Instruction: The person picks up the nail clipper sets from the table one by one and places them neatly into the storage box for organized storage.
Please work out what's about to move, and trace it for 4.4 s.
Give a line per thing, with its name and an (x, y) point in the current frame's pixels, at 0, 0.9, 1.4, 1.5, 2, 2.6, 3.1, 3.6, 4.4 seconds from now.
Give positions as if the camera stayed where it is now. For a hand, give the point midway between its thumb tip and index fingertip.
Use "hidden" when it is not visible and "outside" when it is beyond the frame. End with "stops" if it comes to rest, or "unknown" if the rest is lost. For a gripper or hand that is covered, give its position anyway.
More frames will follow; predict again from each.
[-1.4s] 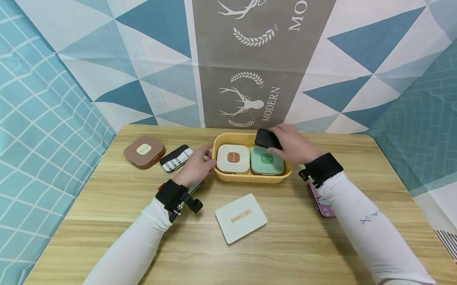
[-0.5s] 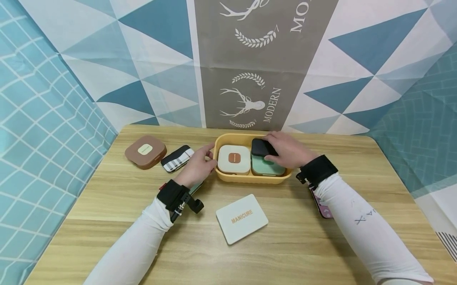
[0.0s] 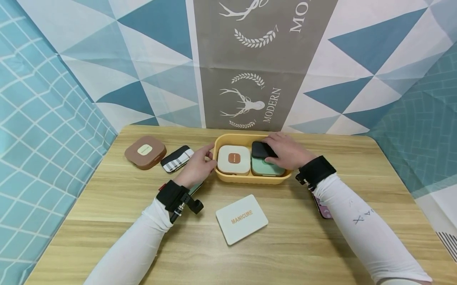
right hand: (260, 151) (259, 152) (260, 152) (260, 152) (265, 149) (281, 149) (298, 152) (312, 166) (321, 192)

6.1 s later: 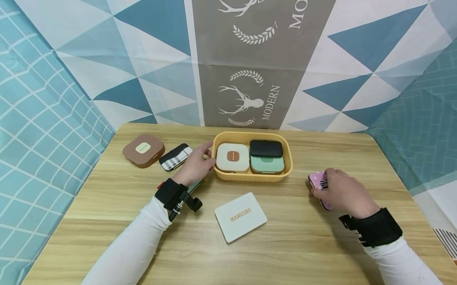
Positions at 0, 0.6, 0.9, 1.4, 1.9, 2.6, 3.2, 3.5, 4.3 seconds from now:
pink cartoon nail clipper case: (323, 190) (320, 174) (315, 166) (305, 157) (294, 152) (279, 149) (272, 155) (270, 158) (268, 162)
right hand: (318, 186) (313, 170) (308, 162) (297, 155) (287, 150) (271, 149) (261, 156) (260, 159) (259, 163)

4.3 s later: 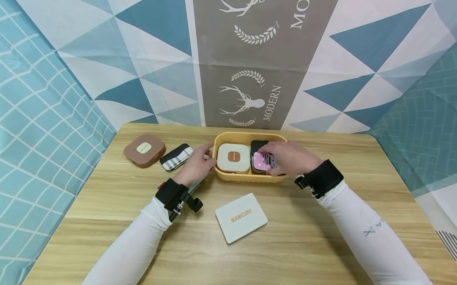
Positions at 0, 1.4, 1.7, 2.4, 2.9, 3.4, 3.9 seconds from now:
right hand: (260, 164) (258, 167) (259, 167) (260, 167) (264, 159) (273, 151) (286, 145)

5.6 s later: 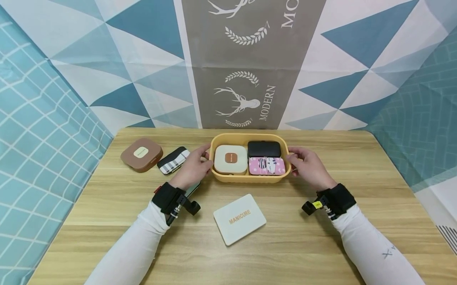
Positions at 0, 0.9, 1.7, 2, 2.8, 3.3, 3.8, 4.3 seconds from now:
white MANICURE case: (239, 219) (239, 219) (239, 219) (239, 219) (239, 219) (239, 219) (244, 216) (242, 204)
left hand: (207, 152) (203, 147) (242, 185) (249, 208) (247, 220) (248, 219) (250, 215) (247, 202)

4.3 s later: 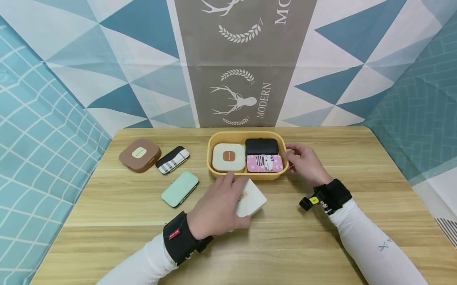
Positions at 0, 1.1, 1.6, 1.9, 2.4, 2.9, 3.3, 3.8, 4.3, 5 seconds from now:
white MANICURE case: (241, 201) (231, 165) (231, 153) (231, 151) (231, 152) stops
left hand: (245, 200) (233, 161) (233, 149) (232, 143) (234, 142) (233, 144) stops

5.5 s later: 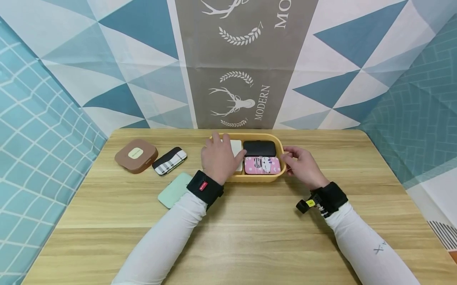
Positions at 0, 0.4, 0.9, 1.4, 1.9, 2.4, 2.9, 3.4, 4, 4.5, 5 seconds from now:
left hand: (230, 146) (232, 143) (232, 144) (228, 143) (217, 145) (196, 139) (173, 137) (154, 137) (141, 145) (138, 152) (138, 153)

